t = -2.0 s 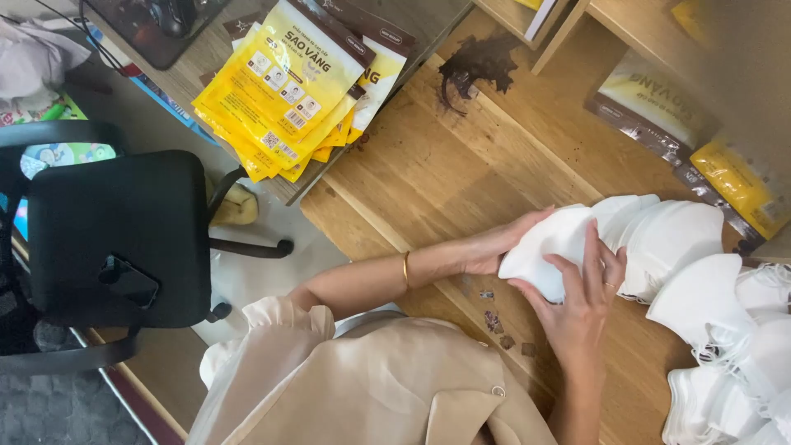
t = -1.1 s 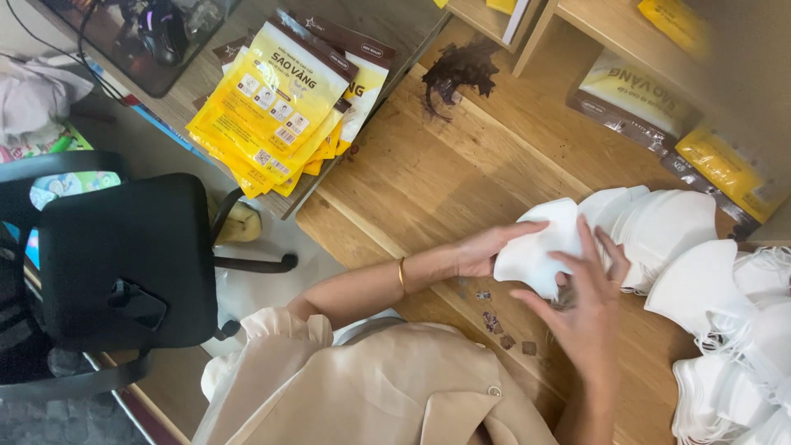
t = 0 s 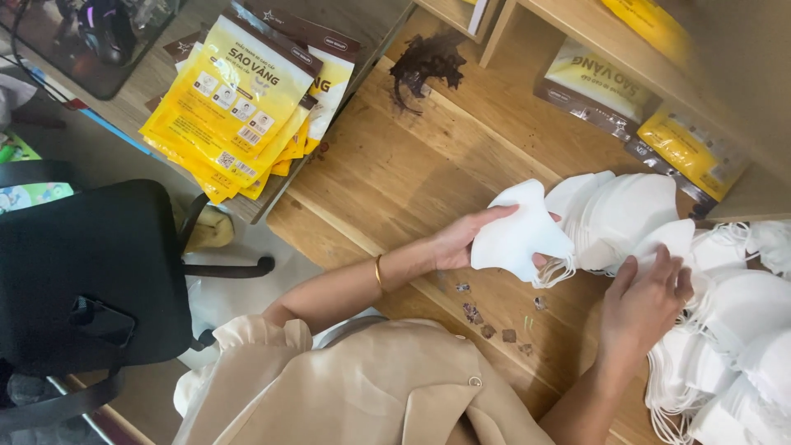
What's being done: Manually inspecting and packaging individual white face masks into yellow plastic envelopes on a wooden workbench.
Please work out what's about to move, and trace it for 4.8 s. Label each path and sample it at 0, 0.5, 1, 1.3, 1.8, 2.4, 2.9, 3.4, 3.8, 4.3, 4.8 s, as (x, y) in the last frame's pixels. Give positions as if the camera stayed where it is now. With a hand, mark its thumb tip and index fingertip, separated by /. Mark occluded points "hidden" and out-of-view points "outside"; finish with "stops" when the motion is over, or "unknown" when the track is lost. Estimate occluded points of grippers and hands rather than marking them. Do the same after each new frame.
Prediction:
stack of white face masks: (520, 234) (520, 234) (521, 235) (521, 235) (518, 232) (514, 233) (502, 232) (506, 232) (510, 239) stops
white folded face mask: (665, 253) (657, 255) (657, 255) (667, 258) (692, 262) (585, 249) (505, 236) (498, 238) hidden hidden hidden
left hand: (519, 208)/(548, 219) (519, 209)/(547, 219) (519, 210)/(542, 221) (518, 208)/(547, 215) (507, 190)/(542, 207) (506, 190)/(546, 208) (511, 194)/(542, 200) (509, 194)/(535, 203) (514, 202)/(538, 220) (516, 199)/(540, 212) (517, 212)/(538, 221)
right hand: (637, 263)/(662, 249) (661, 268)/(668, 267) (653, 282)/(657, 272) (641, 291)/(677, 261) (696, 284)/(721, 260) (601, 257)/(602, 261) (519, 248)/(512, 257) (471, 267)/(501, 238) (475, 271)/(518, 250) (477, 265)/(520, 245) (483, 262)/(513, 243)

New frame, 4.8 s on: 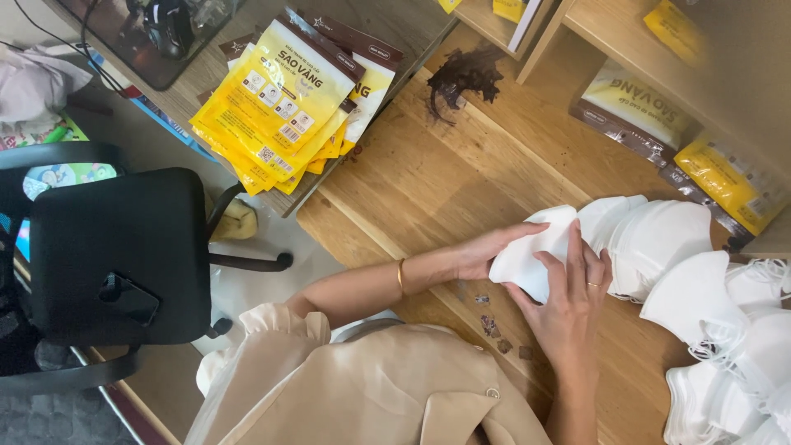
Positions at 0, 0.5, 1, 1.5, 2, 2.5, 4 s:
stack of white face masks: (535, 252) (543, 254) (546, 254) (556, 260) (557, 261) (558, 262) (559, 240)
white folded face mask: (692, 298) (692, 298) (692, 298) (692, 298) (692, 298) (706, 284) (548, 240)
left hand: (546, 227)/(566, 237) (547, 225)/(574, 243) (546, 224)/(571, 242) (580, 225)/(585, 247) (562, 228)/(580, 246) (561, 229)/(581, 250) (555, 200)/(585, 225)
right hand: (508, 273)/(540, 257) (604, 263)/(632, 254) (656, 280)/(719, 281) (664, 283)/(713, 290) (689, 295)/(728, 265) (703, 293)/(740, 276) (552, 261)/(557, 255)

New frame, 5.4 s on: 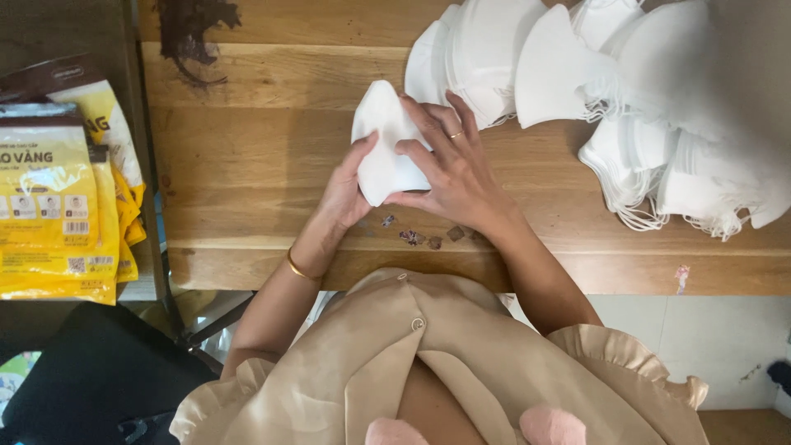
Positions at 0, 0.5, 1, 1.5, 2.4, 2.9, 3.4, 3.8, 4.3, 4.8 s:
white folded face mask: (555, 70) (555, 70) (547, 61) (552, 63) (555, 40) (404, 125) (389, 135) hidden hidden hidden
left hand: (376, 135)/(400, 125) (378, 131)/(409, 114) (382, 131)/(410, 112) (380, 129)/(411, 112) (344, 106)/(406, 99) (345, 102)/(384, 100) (343, 106)/(386, 102) (340, 110)/(388, 101) (350, 112)/(387, 104) (343, 110)/(396, 98)
right hand: (379, 201)/(403, 148) (474, 95)/(500, 58) (513, 95)/(572, 37) (559, 111)/(571, 46) (571, 66)/(585, 34) (414, 144)/(401, 137) (392, 161)/(382, 153) (361, 214)/(373, 152) (372, 203)/(397, 117) (382, 199)/(397, 120)

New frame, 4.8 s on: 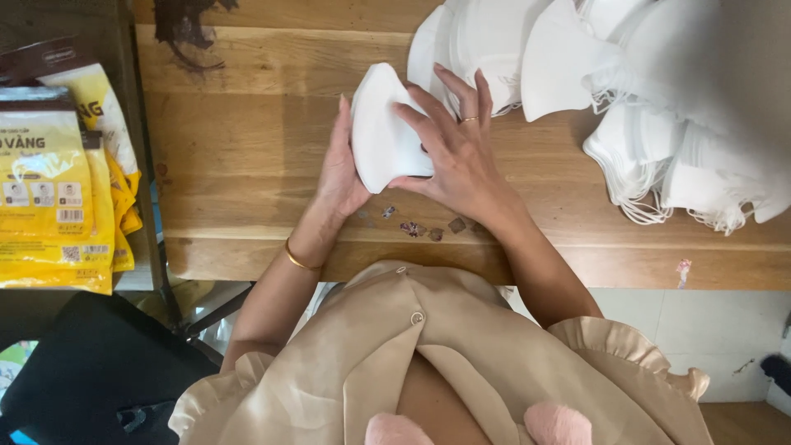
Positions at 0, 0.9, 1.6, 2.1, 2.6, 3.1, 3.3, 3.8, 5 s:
white folded face mask: (560, 62) (560, 62) (574, 50) (574, 49) (601, 27) (416, 114) (388, 126) (382, 127) hidden
left hand: (343, 97)/(397, 86) (378, 111)/(405, 98) (379, 108)/(410, 96) (375, 109)/(404, 98) (364, 103)/(408, 90) (348, 83)/(389, 89) (350, 82)/(397, 88) (350, 83)/(397, 88) (362, 96)/(404, 96)
right hand: (382, 190)/(398, 108) (497, 104)/(590, 17) (515, 99)/(592, 24) (561, 89)/(576, 39) (609, 66)/(606, 25) (438, 120)/(426, 111) (403, 137)/(395, 128) (403, 139)/(387, 135) (381, 187)/(403, 149)

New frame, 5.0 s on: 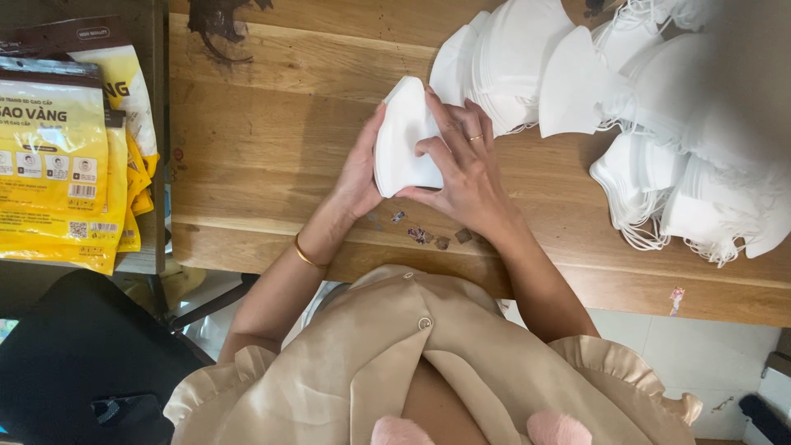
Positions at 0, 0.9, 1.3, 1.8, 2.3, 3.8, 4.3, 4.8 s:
stack of white face masks: (408, 138) (424, 126) (412, 129) (408, 131) (448, 106) (401, 187) (416, 180) (444, 167)
yellow Sao Vang plastic envelope: (43, 158) (43, 158) (43, 158) (19, 156) (282, 112) (341, 102) (362, 114) (389, 117)
left hand: (386, 102)/(425, 106) (416, 130)/(425, 130) (339, 127)/(339, 103) (98, 96)/(27, 85) (292, 156)/(315, 150) (350, 142)/(355, 139) (394, 166)/(398, 160) (420, 179)/(427, 172)
right hand: (395, 191)/(421, 156) (458, 131)/(460, 87) (427, 133)/(427, 109) (421, 132)/(419, 111) (470, 109)/(471, 90) (406, 175)/(411, 168) (416, 157)/(414, 155) (439, 164)/(434, 160)

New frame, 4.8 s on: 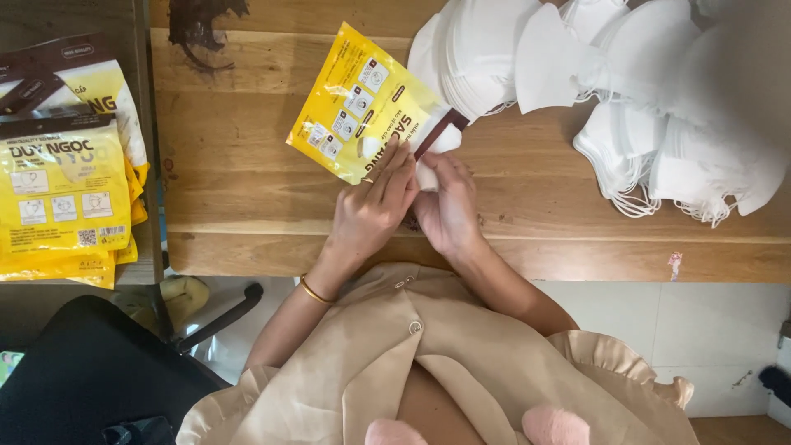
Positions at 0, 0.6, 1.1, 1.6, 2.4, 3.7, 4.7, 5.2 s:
yellow Sao Vang plastic envelope: (374, 114) (369, 204) (397, 233) (376, 230) (391, 245) (348, 237) (358, 228) (371, 219)
left hand: (409, 168)/(415, 160) (457, 203)/(439, 168) (420, 211)/(443, 212) (389, 178)/(408, 163) (419, 202)/(435, 195) (357, 181)/(363, 177) (340, 157)/(340, 153) (352, 155)/(352, 152)
right hand: (428, 156)/(422, 152) (425, 232)/(419, 229) (460, 238)/(467, 246) (432, 209)/(440, 195) (445, 195)/(470, 160) (432, 207)/(452, 218) (450, 207)/(480, 222) (456, 202)/(485, 211)

